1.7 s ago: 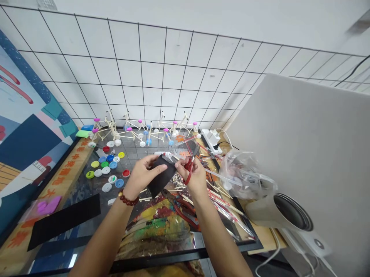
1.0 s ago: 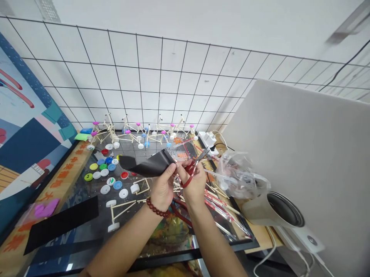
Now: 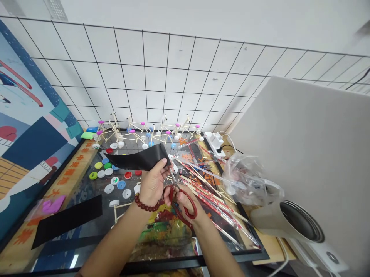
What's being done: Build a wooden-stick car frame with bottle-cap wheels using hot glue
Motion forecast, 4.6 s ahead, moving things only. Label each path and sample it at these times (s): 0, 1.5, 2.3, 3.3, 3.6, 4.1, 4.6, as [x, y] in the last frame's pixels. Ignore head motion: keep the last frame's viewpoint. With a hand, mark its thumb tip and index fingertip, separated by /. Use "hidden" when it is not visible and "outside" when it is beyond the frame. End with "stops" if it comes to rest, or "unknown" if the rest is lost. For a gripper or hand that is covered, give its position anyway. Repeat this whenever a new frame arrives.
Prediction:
black paper sheet: [140, 159] [160, 160] [167, 165] [180, 164] stops
red-handled scissors: [178, 194] [181, 188] [201, 171] [205, 168] [202, 168] [203, 167] [208, 166]
left hand: [167, 159]/[165, 159] [174, 163]/[175, 166] [189, 178]/[184, 176] [189, 176]/[186, 181] [188, 175]/[185, 179] [188, 175]/[184, 180] [189, 174]/[186, 176]
right hand: [179, 195]/[165, 199] [181, 187]/[168, 193] [188, 170]/[192, 169] [189, 165]/[195, 165] [187, 166]/[193, 166] [187, 166]/[194, 166] [191, 164]/[199, 164]

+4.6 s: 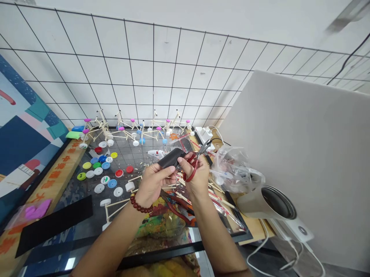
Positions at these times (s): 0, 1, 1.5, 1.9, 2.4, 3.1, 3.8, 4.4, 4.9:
black paper sheet: [171, 158] [167, 159] [160, 158] [150, 155] [144, 156] [150, 186] [155, 180] [158, 181] [162, 183]
red-handled scissors: [195, 159] [196, 156] [189, 155] [181, 158] [184, 154] [179, 170] [193, 170] [193, 195] [196, 194]
left hand: [177, 168]/[175, 170] [174, 168]/[172, 169] [172, 167]/[169, 161] [161, 159]/[157, 152] [154, 183]/[151, 191] [161, 169]/[161, 173] [162, 162]/[162, 168] [163, 164]/[165, 169] [168, 170]/[169, 173]
right hand: [179, 158]/[187, 158] [181, 156]/[188, 155] [172, 158]/[181, 155] [162, 161]/[173, 156] [166, 164]/[177, 155] [162, 181]/[171, 171] [177, 181]/[184, 173] [195, 202]/[184, 208] [200, 198]/[187, 208]

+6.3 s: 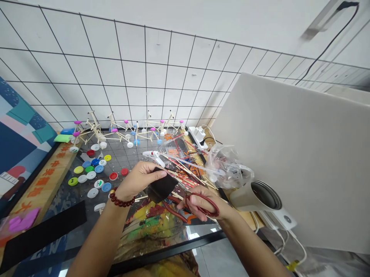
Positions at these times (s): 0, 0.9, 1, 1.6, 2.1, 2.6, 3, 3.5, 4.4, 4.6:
black paper sheet: [163, 186] [166, 195] [166, 196] [167, 193] [169, 196] [169, 200] [167, 197] [169, 200] [166, 198] [164, 201]
red-handled scissors: [193, 198] [192, 200] [192, 201] [192, 201] [192, 202] [192, 203] [191, 202] [190, 201] [185, 202] [186, 202]
left hand: [169, 174]/[170, 175] [173, 183]/[174, 184] [173, 184]/[175, 184] [173, 183]/[173, 183] [175, 186]/[177, 187] [176, 191]/[179, 190] [177, 182]/[176, 192] [178, 183]/[165, 196] [175, 185]/[159, 192] [177, 191]/[158, 194]
right hand: [189, 196]/[197, 215] [188, 199]/[199, 221] [187, 200]/[199, 221] [189, 201]/[200, 221] [189, 202]/[197, 220] [187, 203]/[198, 223] [187, 199]/[197, 221] [186, 199]/[194, 223] [180, 199]/[193, 224] [181, 198]/[190, 224]

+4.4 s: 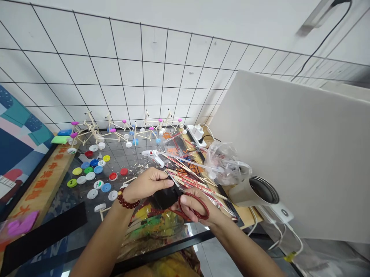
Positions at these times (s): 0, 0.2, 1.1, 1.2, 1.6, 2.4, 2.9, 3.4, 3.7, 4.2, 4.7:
black paper sheet: [166, 196] [164, 198] [143, 212] [144, 215] [147, 214] [42, 220] [40, 227] stops
red-handled scissors: [186, 199] [186, 200] [164, 209] [165, 216] [165, 216] hidden hidden [161, 215] [169, 226] [165, 240] [165, 236]
small black paper strip: hidden hidden hidden hidden hidden [140, 231] [137, 222] [129, 222] [132, 225] [146, 232] [145, 234]
left hand: [175, 183]/[159, 190] [177, 188]/[158, 193] [133, 193]/[130, 195] [136, 198]/[133, 201] [138, 216]/[140, 213] [42, 213]/[35, 211] [133, 217]/[136, 213] [133, 218]/[134, 211] [133, 231]/[136, 227] [146, 238]/[147, 231] [146, 236]/[148, 237]
right hand: [180, 197]/[194, 221] [181, 196]/[190, 221] [166, 217]/[163, 216] [167, 211]/[164, 210] [150, 214]/[154, 212] [141, 231]/[143, 232] [149, 225]/[150, 220] [165, 223]/[165, 218] [162, 230]/[173, 235] [150, 262]/[167, 246] [154, 245]/[168, 245]

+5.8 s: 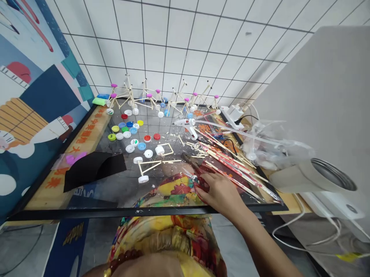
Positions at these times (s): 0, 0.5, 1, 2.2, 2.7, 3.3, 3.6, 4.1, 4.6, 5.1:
red-handled scissors: [197, 180] [183, 190] [179, 189] [181, 186] stops
small black paper strip: hidden hidden [135, 180] hidden hidden [122, 156] hidden hidden hidden hidden
square stick frame with white cap wheel: [165, 150] [165, 150] [165, 150] [165, 150] [165, 150] [165, 150] [165, 150] [167, 149] [171, 141] [178, 147]
short wooden stick: [172, 161] [172, 161] [172, 161] [186, 161] [180, 170] [175, 176] stops
right hand: [197, 187]/[201, 183] [184, 195]/[188, 188] [183, 197]/[184, 189] [195, 167]/[190, 163] [192, 169]/[187, 168] [182, 172]/[181, 170] [187, 157]/[185, 155] [186, 157]/[184, 156] [193, 148]/[189, 144] [188, 133]/[183, 133]

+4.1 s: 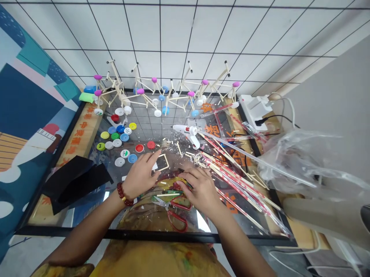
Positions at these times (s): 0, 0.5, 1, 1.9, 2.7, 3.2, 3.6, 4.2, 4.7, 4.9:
square stick frame with white cap wheel: [161, 163] [162, 161] [168, 173] [153, 160] [149, 163] [151, 164] [152, 165] [149, 162] stops
white hot glue gun: [188, 132] [188, 132] [188, 132] [188, 132] [187, 151] [181, 157] [181, 158] [189, 158] [188, 162] [189, 162]
left hand: [158, 169]/[162, 150] [158, 164]/[162, 152] [160, 168]/[172, 171] [145, 156]/[157, 155] [140, 156]/[152, 160] [143, 158]/[153, 161] [144, 158]/[154, 160] [140, 157]/[150, 154] stops
right hand: [180, 180]/[178, 177] [187, 174]/[183, 168] [179, 162]/[175, 160] [195, 154]/[203, 145] [189, 160]/[186, 153] [183, 165]/[182, 161] [184, 167]/[183, 159] [190, 169]/[189, 163] [190, 172]/[189, 165] [191, 172]/[189, 164]

